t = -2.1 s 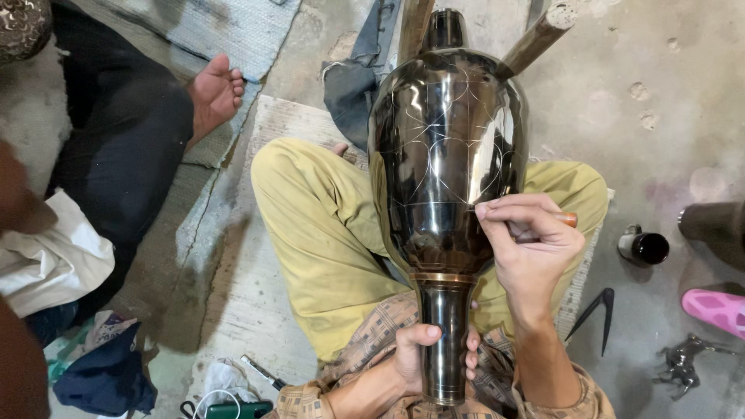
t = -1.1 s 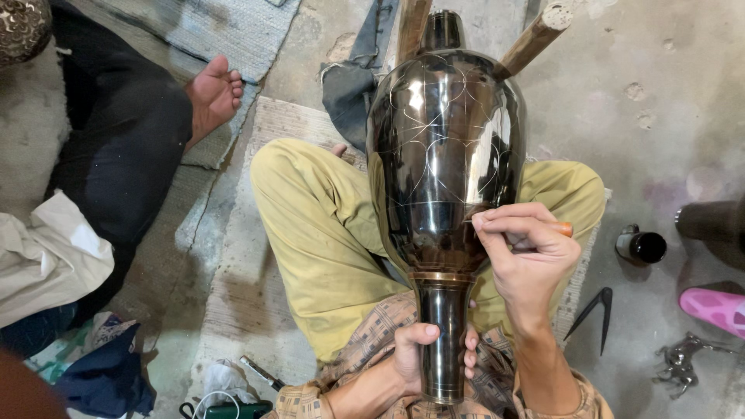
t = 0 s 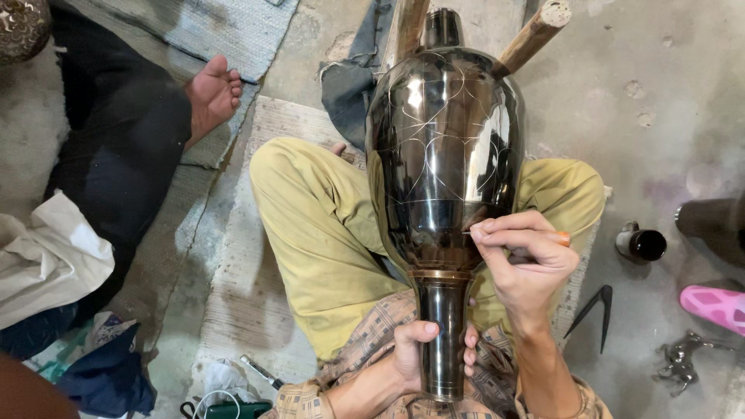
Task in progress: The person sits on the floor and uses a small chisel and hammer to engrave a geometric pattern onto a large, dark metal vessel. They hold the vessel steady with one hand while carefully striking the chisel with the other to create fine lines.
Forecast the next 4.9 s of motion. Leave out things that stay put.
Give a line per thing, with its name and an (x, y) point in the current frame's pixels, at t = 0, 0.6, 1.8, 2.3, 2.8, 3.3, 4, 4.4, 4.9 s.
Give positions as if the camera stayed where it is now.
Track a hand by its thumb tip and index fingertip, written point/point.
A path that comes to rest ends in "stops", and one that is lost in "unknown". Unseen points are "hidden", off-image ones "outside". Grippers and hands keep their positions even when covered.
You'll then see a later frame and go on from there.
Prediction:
orange-handled engraving tool: (521, 235) (518, 247) (512, 267) (564, 241) (539, 230) (559, 243) (568, 249) stops
left hand: (432, 325)/(472, 301) (432, 326)/(471, 303) (432, 323)/(469, 322) (446, 345)/(460, 346) (433, 339)/(474, 311) (440, 337)/(462, 344) (427, 345)/(459, 304) (428, 339)/(467, 303) (436, 339)/(452, 308)
right hand: (475, 231)/(484, 234) (474, 244)/(483, 249) (469, 262)/(475, 272) (528, 237)/(541, 239) (503, 227)/(512, 227) (531, 240)/(539, 238) (544, 243)/(553, 238) (539, 242)/(548, 238) (541, 244)/(547, 239)

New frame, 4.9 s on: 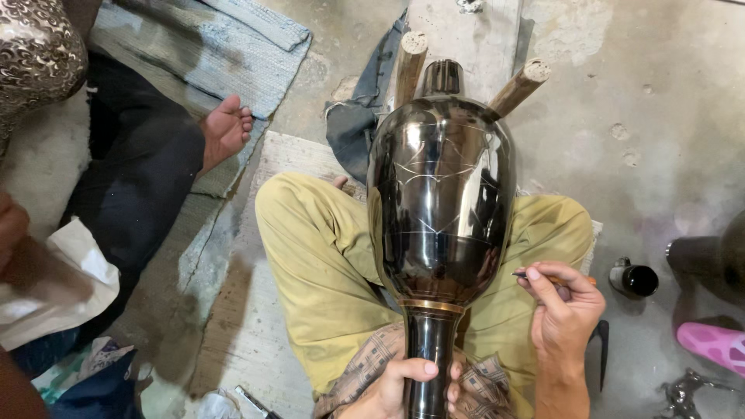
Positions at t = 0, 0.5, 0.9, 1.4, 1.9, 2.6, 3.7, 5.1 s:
orange-handled engraving tool: (555, 278) (532, 282) (526, 280) (525, 280) (525, 280) (520, 281) (524, 278) (515, 245)
left hand: (433, 365)/(450, 334) (433, 367)/(441, 337) (414, 324)/(397, 297) (445, 279)/(421, 207) (444, 278)/(404, 202) (444, 275)/(378, 207) (409, 320)/(372, 263) (438, 361)/(458, 346)
right hand: (534, 272)/(540, 267) (510, 277)/(516, 257) (503, 278)/(512, 249) (502, 280)/(510, 250) (500, 282)/(508, 251) (501, 279)/(510, 248) (504, 277)/(512, 246) (480, 247)/(491, 223)

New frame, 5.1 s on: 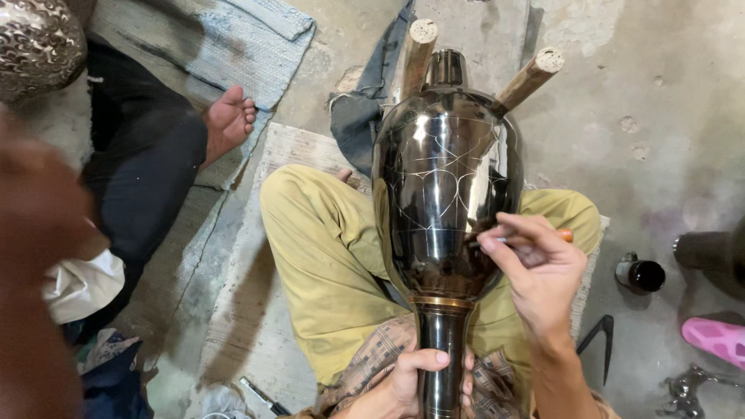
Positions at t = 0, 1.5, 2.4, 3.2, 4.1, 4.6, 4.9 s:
orange-handled engraving tool: (524, 239) (508, 230) (573, 268) (621, 335) (570, 351) (567, 343) (567, 343)
black metal divider compass: (601, 340) (601, 340) (601, 340) (601, 340) (601, 340) (601, 340) (616, 337)
left hand: (443, 354)/(463, 340) (445, 352)/(465, 348) (440, 351)/(463, 336) (434, 328)/(437, 317) (439, 260)/(389, 192) (429, 241)/(381, 178) (430, 243)/(383, 180)
right hand: (488, 241)/(499, 216) (472, 226)/(476, 222) (541, 259)/(551, 253) (596, 324)/(605, 314) (574, 321)/(584, 316) (528, 363)/(534, 339) (579, 344)/(600, 343)

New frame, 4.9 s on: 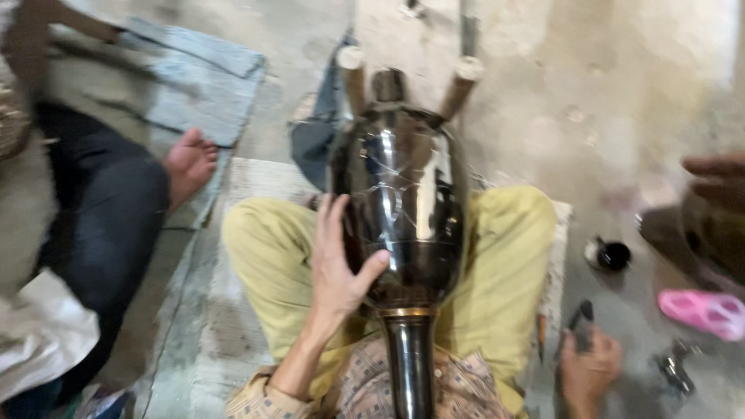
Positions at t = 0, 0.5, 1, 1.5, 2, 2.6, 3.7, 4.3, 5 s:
black metal divider compass: (582, 324) (582, 323) (597, 304) (433, 341) (436, 356) (439, 364) (439, 361) (435, 368) (558, 312)
left hand: (387, 254)/(338, 198) (394, 256)/(344, 202) (415, 314)/(386, 246) (425, 312)/(488, 241) (442, 329)/(479, 281) (445, 342)/(468, 304) (447, 342)/(460, 316) (491, 384)/(485, 315) (424, 284)/(364, 215)
right hand: (567, 333)/(587, 330) (573, 319)/(587, 310) (641, 309)/(634, 298) (501, 326)/(497, 295) (496, 334)/(491, 310) (490, 348)/(483, 327) (485, 350)/(479, 330) (478, 366)/(480, 328) (541, 316)/(537, 297)

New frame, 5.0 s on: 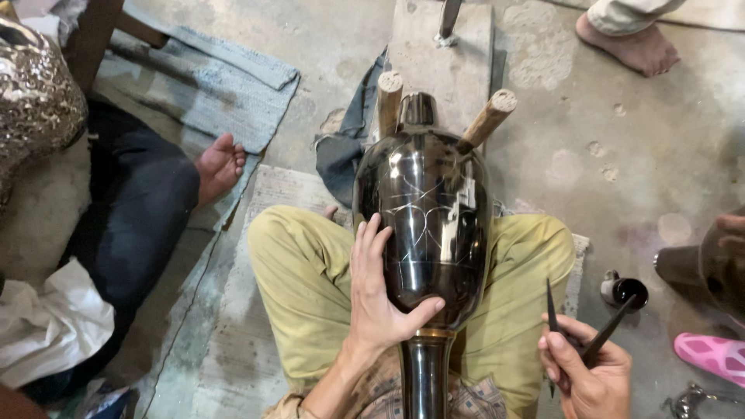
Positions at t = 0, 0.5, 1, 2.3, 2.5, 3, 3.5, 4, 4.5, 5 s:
black metal divider compass: (579, 334) (566, 332) (557, 310) (501, 252) (506, 254) (549, 280) (552, 290) (550, 287) (549, 286) (524, 273)
left hand: (439, 299)/(384, 227) (438, 297)/(382, 227) (436, 296)/(384, 227) (355, 263)/(338, 215) (354, 264)/(338, 218) (427, 300)/(415, 253) (426, 298)/(401, 251) (424, 301)/(404, 264) (432, 306)/(423, 276) (447, 321)/(462, 273)
right hand: (554, 339)/(551, 319) (545, 340)/(541, 321) (541, 323)/(543, 302) (500, 255)/(481, 245) (505, 256)/(484, 245) (528, 296)/(555, 240) (530, 304)/(552, 250) (529, 307)/(553, 246) (556, 280)/(540, 270) (510, 295)/(520, 242)

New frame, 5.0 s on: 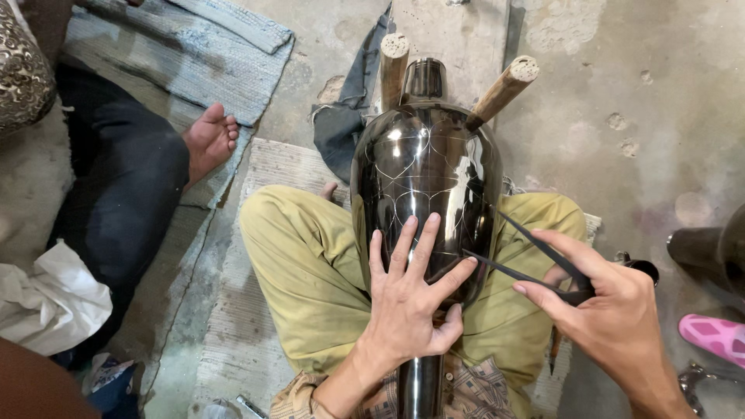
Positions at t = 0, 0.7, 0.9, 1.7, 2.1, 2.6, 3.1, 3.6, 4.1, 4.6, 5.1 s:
black metal divider compass: (540, 265) (530, 264) (530, 266) (527, 271) (475, 251) (512, 246) (535, 192) (530, 184) (529, 180) (506, 181) (480, 203)
left hand: (454, 311)/(473, 262) (451, 312)/(470, 262) (451, 312)/(470, 262) (451, 315)/(468, 267) (420, 293)/(409, 224) (429, 269)/(418, 219) (478, 276)/(475, 212) (488, 261)/(475, 181) (485, 258)/(474, 182) (432, 229)/(427, 193) (405, 234)/(431, 207)
right hand: (523, 287)/(538, 231) (518, 290)/(523, 230) (520, 292)/(522, 232) (518, 295)/(517, 234) (521, 285)/(479, 236) (514, 270)/(501, 211) (524, 216)/(533, 158) (520, 203)/(523, 147) (518, 200)/(518, 147) (514, 197)/(494, 155) (517, 204)/(509, 203)

